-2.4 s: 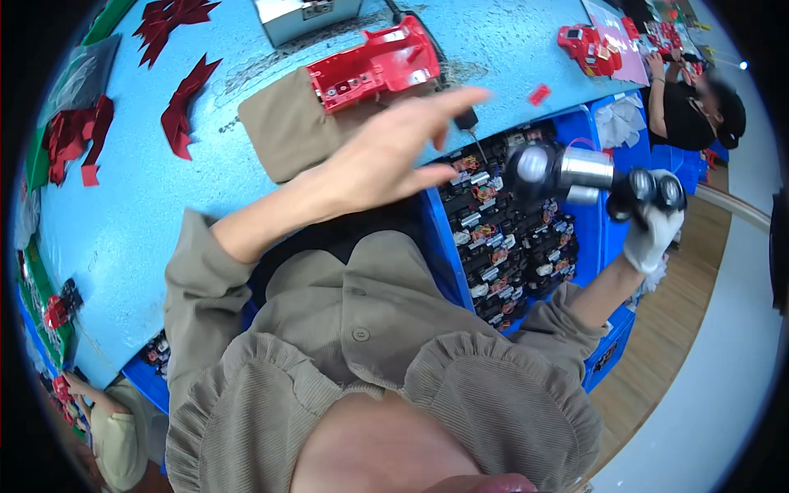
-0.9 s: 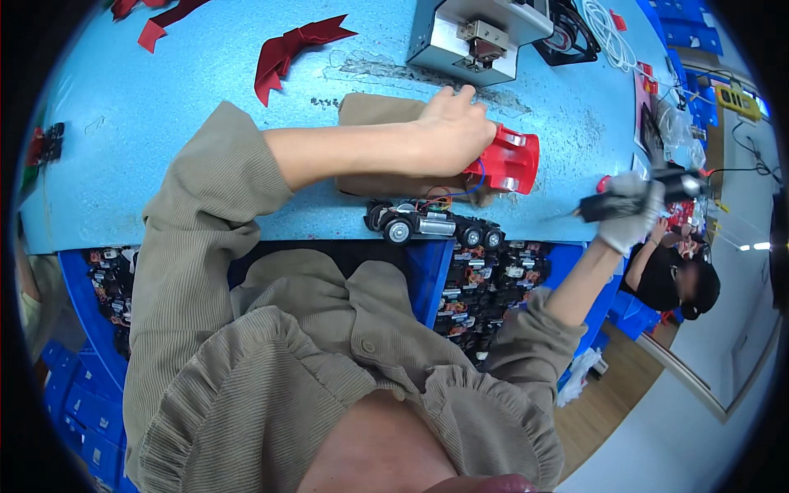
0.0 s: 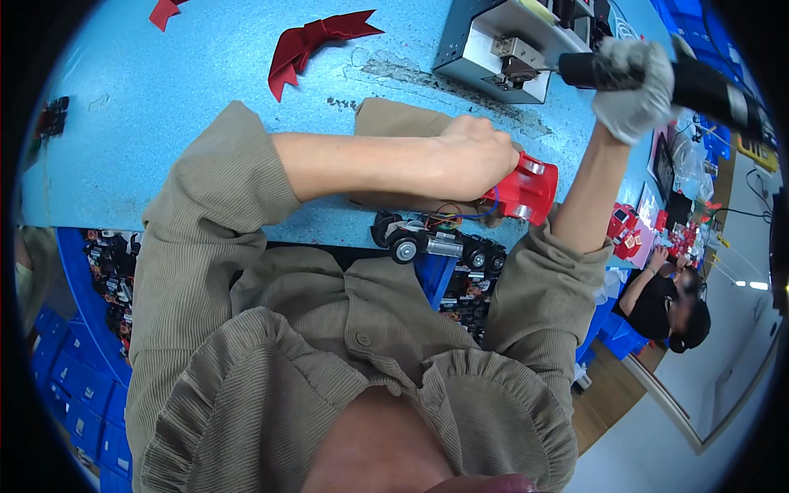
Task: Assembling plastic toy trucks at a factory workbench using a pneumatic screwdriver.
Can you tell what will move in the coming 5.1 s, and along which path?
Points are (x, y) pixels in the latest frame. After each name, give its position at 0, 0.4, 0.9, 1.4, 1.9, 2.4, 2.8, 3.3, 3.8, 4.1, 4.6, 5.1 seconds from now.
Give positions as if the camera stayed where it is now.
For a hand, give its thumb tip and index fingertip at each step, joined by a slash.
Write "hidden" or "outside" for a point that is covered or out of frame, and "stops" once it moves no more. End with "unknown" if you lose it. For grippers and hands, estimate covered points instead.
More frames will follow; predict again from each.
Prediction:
red toy truck cab shell: (515, 187) (515, 186) (514, 179) (515, 179) (492, 172) (493, 182) (486, 178) (477, 175) (505, 185) (504, 194) (493, 311) (135, 125)
black wheeled truck chassis: (438, 242) (438, 242) (438, 242) (438, 242) (438, 242) (438, 242) (438, 242) (438, 242) (438, 242) (438, 242) (385, 253) (213, 165)
black power screwdriver: (666, 84) (656, 126) (610, 267) (590, 262) (579, 255) (661, 95) (620, 219) (605, 210) (668, 304) (547, 192) (534, 201) (534, 201)
left hand: (482, 176)/(485, 163) (486, 173)/(488, 161) (482, 169)/(484, 158) (485, 172)/(489, 161) (456, 192)/(490, 138) (457, 194)/(483, 145) unknown
right hand: (662, 55)/(639, 40) (620, 70)/(600, 72) (624, 267)/(617, 260) (584, 237)/(620, 226) (572, 226)/(597, 226) (645, 71)/(625, 84) (623, 198)/(632, 179) (581, 172)/(616, 164) (661, 285)/(655, 286) (529, 199)/(546, 196) (422, 272)/(439, 265) (346, 243)/(336, 236)

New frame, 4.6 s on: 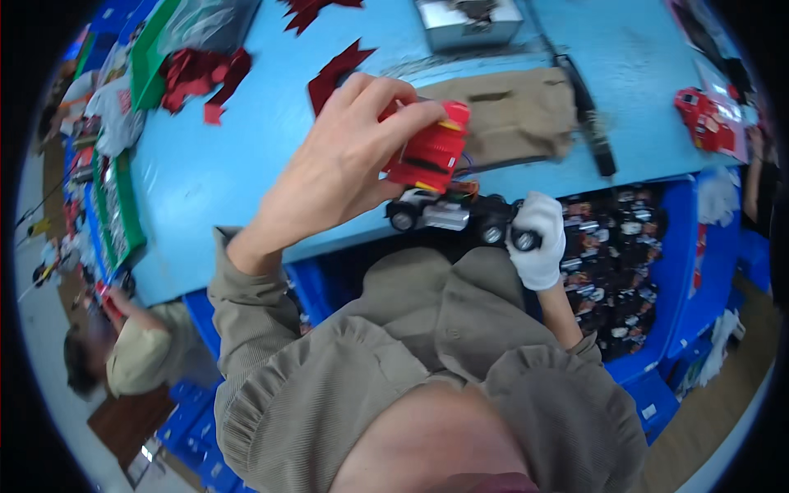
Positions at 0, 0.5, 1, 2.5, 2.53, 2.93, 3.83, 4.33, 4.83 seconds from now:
red toy truck cab shell: (425, 145) (226, 187) (149, 222) stops
black wheeled truck chassis: (459, 216) (300, 200) (172, 211) stops
red toy truck cab shell: (704, 120) (704, 120) (700, 113) (515, 69) (520, 74) (529, 101) stops
black wheeled truck chassis: hidden hidden hidden (632, 222) (628, 220) (631, 216) (700, 249) (602, 285) (574, 276)
left hand: (402, 166)/(434, 106) (257, 195)/(259, 183) (226, 208)/(211, 181) (505, 111)/(503, 58) (505, 111)/(504, 57) (498, 133)/(510, 68) (480, 134)/(486, 102) (608, 244)/(649, 180) (521, 114)/(516, 99)
right hand: (507, 226)/(517, 211) (429, 224)/(412, 217) (710, 122)/(722, 128) (605, 218)/(630, 208) (607, 224)/(635, 217) (619, 230)/(646, 222) (706, 283)/(710, 280) (692, 248)/(678, 206) (623, 294)/(647, 248)

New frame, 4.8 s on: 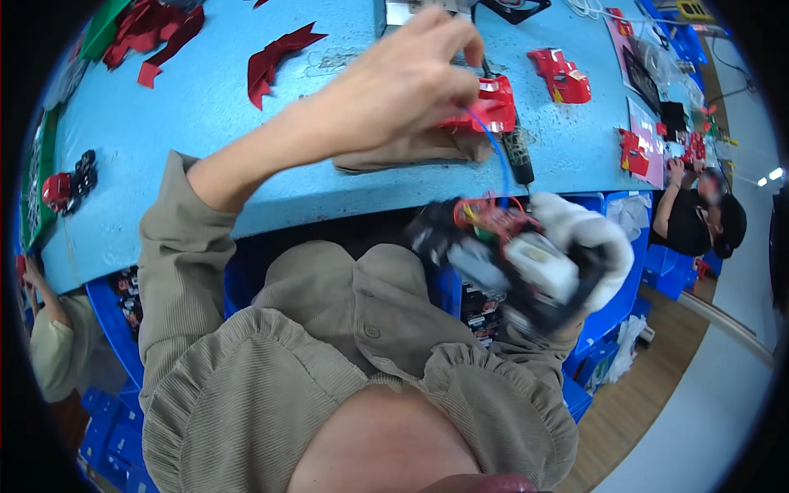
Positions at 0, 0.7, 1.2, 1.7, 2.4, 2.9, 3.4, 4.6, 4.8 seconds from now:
black power screwdriver: (514, 145) (514, 145) (540, 131) (595, 41) (567, 34) outside (560, 11) (522, 113) (537, 91)
red toy truck cab shell: (478, 106) (478, 106) (470, 112) (478, 114) (481, 111) (479, 114) (479, 111) (450, 104) (453, 110)
black wheeled truck chassis: (505, 259) (417, 183) stops
left hand: (470, 108)/(469, 94) (410, 90)/(420, 83) (430, 110)/(437, 108) (444, 113)/(446, 109) (445, 105)/(449, 100) (440, 112)/(442, 106) (440, 107)/(441, 104) (415, 124)/(444, 80) (422, 134)/(437, 83)
right hand: (554, 275)/(578, 233) (474, 183)/(491, 164) (526, 131)/(540, 119) (637, 32)/(617, 36) (573, 11)/(567, 16) outside outside (516, 97)/(530, 69) (556, 77)/(563, 50)

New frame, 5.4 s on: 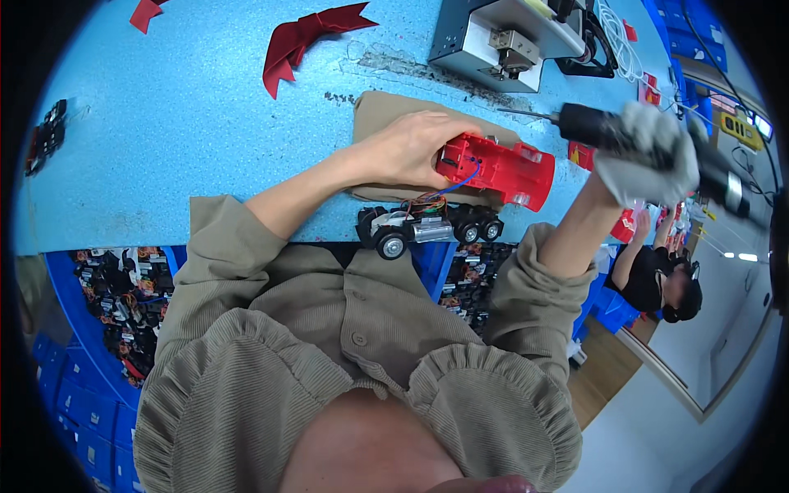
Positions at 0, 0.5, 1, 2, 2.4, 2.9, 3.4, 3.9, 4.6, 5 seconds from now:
black power screwdriver: (653, 150) (638, 59) (630, 239) (599, 208) (621, 222) (534, 197) stops
red toy truck cab shell: (496, 170) (495, 171) (497, 170) (479, 161) (499, 173) (503, 224) (124, 422) (126, 234) (68, 122) hidden
black wheeled truck chassis: (429, 228) (429, 228) (429, 228) (429, 228) (429, 228) (429, 228) (240, 208) (237, 207) (128, 137) (49, 142)
left hand: (450, 177)/(480, 133) (450, 179)/(481, 133) (454, 178)/(484, 134) (452, 174)/(481, 130) (456, 178)/(482, 132) (450, 198)/(484, 156) (161, 199)/(193, 157) (205, 213)/(209, 179) (98, 119)/(105, 98) (132, 120)/(153, 84)
right hand: (685, 128)/(667, 117) (639, 38)/(615, 35) (666, 244)/(684, 219) (569, 171)/(598, 170) (607, 200)/(618, 195) (486, 228)/(506, 205) (284, 226)/(295, 228) (259, 226)/(255, 220) (380, 224)/(381, 224) (587, 151)/(605, 149)

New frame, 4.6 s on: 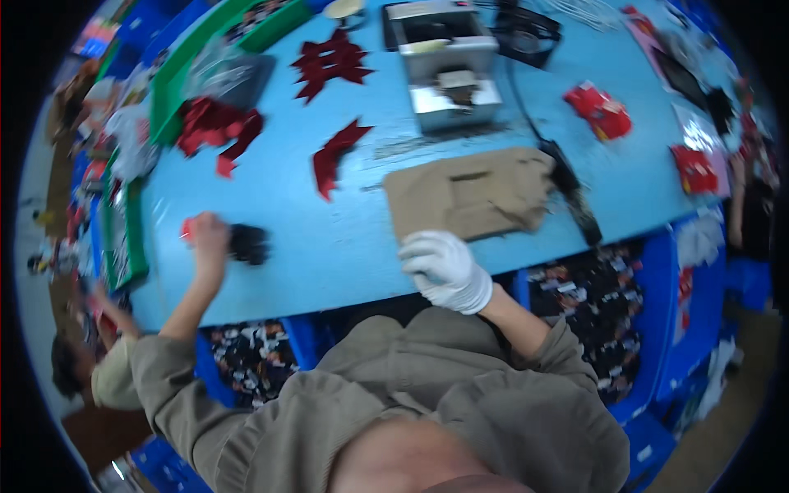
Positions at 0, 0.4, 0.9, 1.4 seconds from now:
red toy truck cab shell: (195, 230) (157, 233) stops
black wheeled truck chassis: (245, 244) (184, 237) stops
red toy truck cab shell: (598, 111) (611, 118) (486, 168) (520, 175)
left hand: (219, 234)/(220, 221) (245, 232)/(253, 208) (494, 231)/(486, 181) (490, 188)/(537, 141)
right hand: (426, 267)/(418, 263) (615, 127)/(631, 113) (571, 205)/(571, 163) (618, 323)/(627, 323)

